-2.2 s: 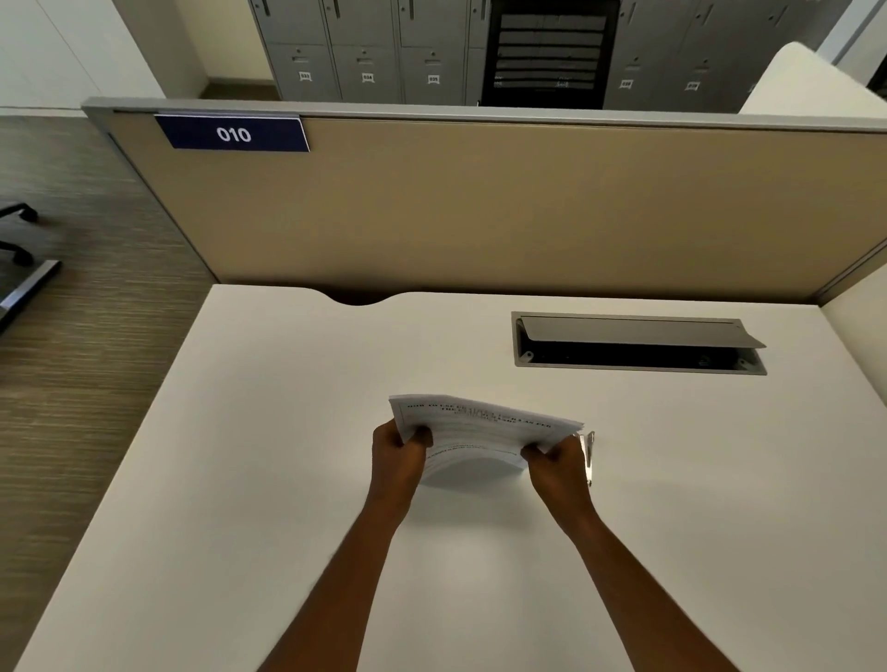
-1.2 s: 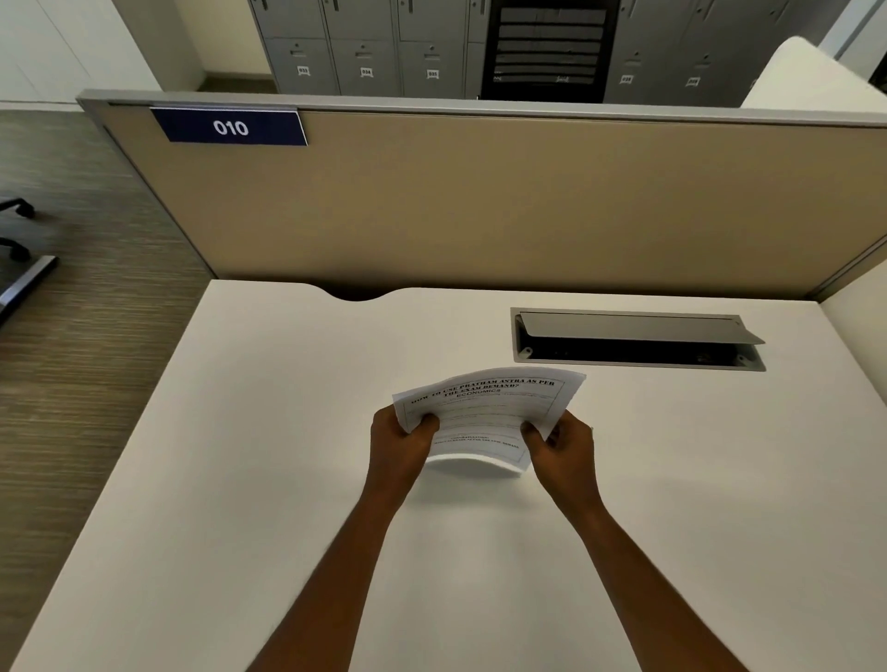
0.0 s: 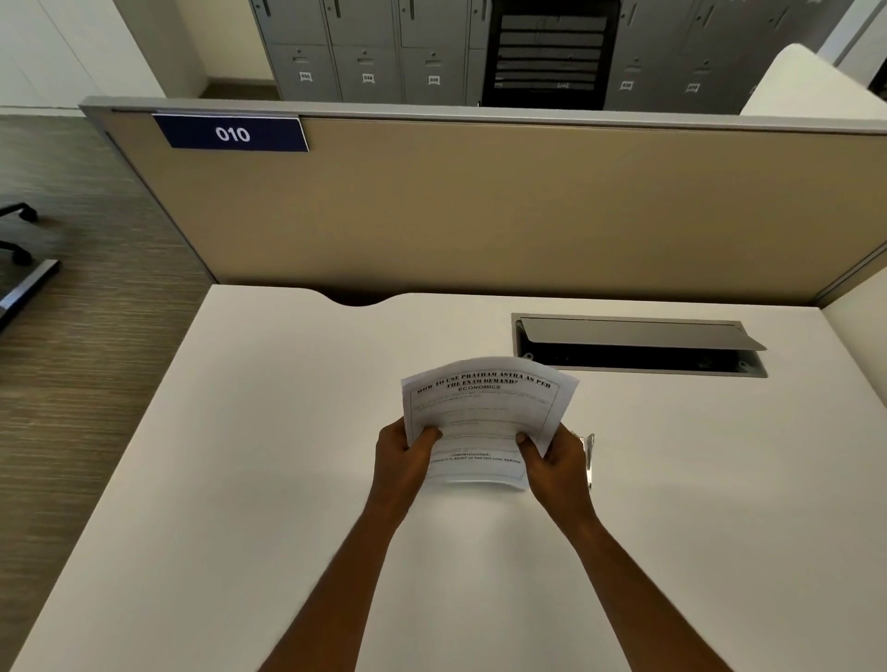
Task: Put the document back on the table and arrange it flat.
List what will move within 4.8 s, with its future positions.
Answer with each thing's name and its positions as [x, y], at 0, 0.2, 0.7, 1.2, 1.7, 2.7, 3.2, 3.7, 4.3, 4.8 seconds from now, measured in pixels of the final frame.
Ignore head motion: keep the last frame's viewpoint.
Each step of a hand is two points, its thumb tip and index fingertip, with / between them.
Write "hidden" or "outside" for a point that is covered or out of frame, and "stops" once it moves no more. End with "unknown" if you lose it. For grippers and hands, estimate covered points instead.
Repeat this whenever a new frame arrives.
left hand: [439, 429]/[448, 424] [434, 382]/[445, 380] [411, 339]/[429, 323] [427, 358]/[427, 341] [421, 389]/[430, 362] [420, 380]/[423, 351] [420, 420]/[437, 422] [431, 433]/[446, 421] [440, 393]/[442, 376] [440, 394]/[446, 380]

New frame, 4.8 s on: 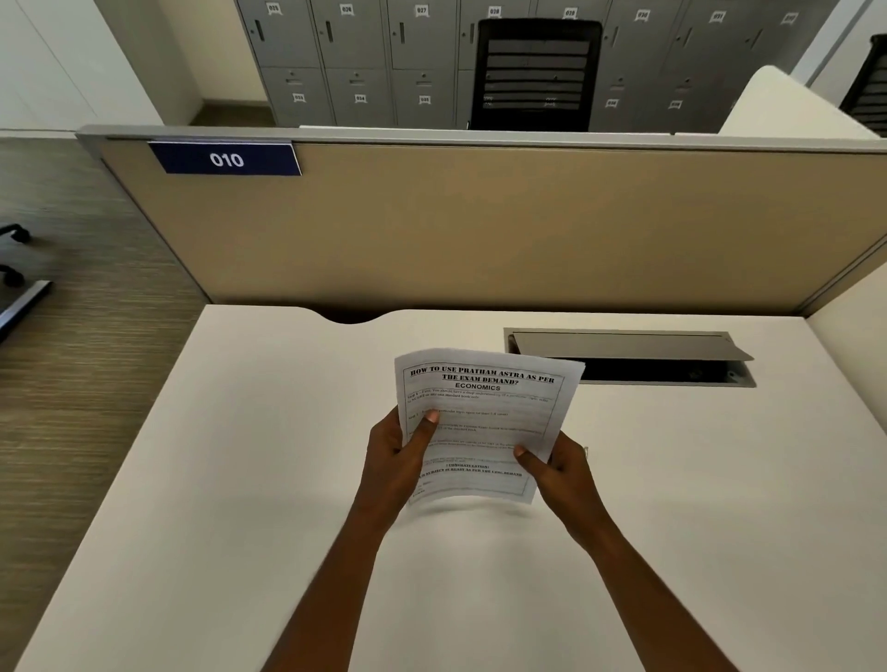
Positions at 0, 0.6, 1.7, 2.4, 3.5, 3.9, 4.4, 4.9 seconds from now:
printed paper document: [480, 427] [465, 425] [471, 427] [472, 434] [487, 453] [497, 452] [499, 454] [491, 456]
small silver stapler: [580, 474] [580, 474] [580, 428] [558, 309] [429, 372] [437, 383] [428, 382] hidden
left hand: [432, 412]/[438, 399] [417, 412]/[425, 403] [424, 417]/[432, 408] [424, 418]/[434, 410] [433, 423]/[446, 416] stops
right hand: [519, 447]/[519, 422] [580, 459]/[591, 453] [576, 423]/[580, 411] [528, 327]/[522, 277] [409, 392]/[403, 351] [423, 399]/[418, 372] [417, 403]/[412, 370] [429, 358]/[430, 363]

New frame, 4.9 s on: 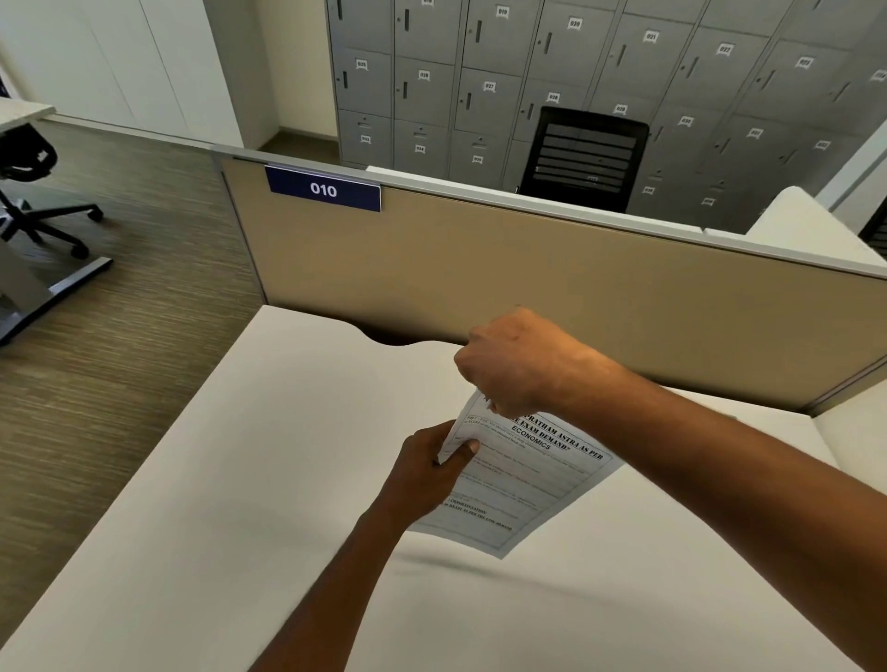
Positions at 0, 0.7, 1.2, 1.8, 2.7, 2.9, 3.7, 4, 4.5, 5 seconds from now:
printed paper document: [513, 475] [503, 468] [500, 455] [494, 447] [499, 438] [504, 438] [509, 435] [512, 441] [511, 448] [507, 434]
small silver stapler: hidden hidden [525, 339] [623, 451] [579, 510] [577, 510] [583, 530] stops
left hand: [472, 438]/[483, 432] [467, 434]/[476, 431] [464, 428]/[475, 422] [455, 422]/[466, 416] [458, 419]/[467, 411] [463, 419]/[471, 412] [469, 416]/[476, 408] [457, 382]/[459, 378] [451, 380]/[452, 374] [452, 415]/[460, 401]
right hand: [485, 376]/[492, 377] [487, 362]/[499, 382] [500, 360]/[498, 340] [614, 423]/[600, 422] [568, 509]/[576, 522] [569, 515]/[579, 521] [555, 435]/[555, 415] [557, 438]/[557, 421] [556, 441]/[556, 425] [556, 433]/[557, 416]

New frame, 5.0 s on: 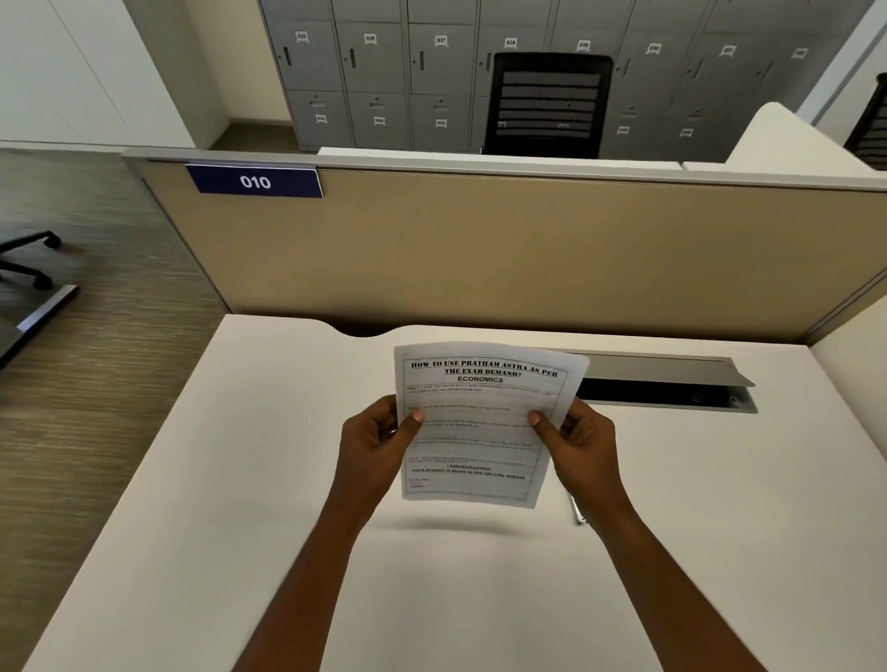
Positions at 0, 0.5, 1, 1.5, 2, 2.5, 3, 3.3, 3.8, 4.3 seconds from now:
printed paper document: [480, 424] [475, 446] [477, 440] [493, 471] [497, 488] stops
small silver stapler: [577, 509] [577, 509] [577, 509] [577, 509] [577, 509] [577, 509] [577, 509] [582, 472] [586, 462] [586, 457]
left hand: [418, 413]/[424, 397] [414, 451]/[423, 436] [413, 453]/[420, 441] [441, 463]/[441, 450] [456, 493]/[456, 473] [465, 504]/[454, 469] [461, 505]/[440, 457] [463, 502]/[432, 453] [465, 504]/[442, 454] [467, 502]/[444, 454]
right hand: [534, 415]/[532, 396] [523, 444]/[518, 425] [532, 452]/[528, 449] [542, 467]/[545, 459] [543, 476]/[542, 472] [538, 495]/[547, 476] [536, 494]/[550, 479] [575, 489]/[589, 477] [585, 479]/[592, 490] [581, 484]/[593, 497]

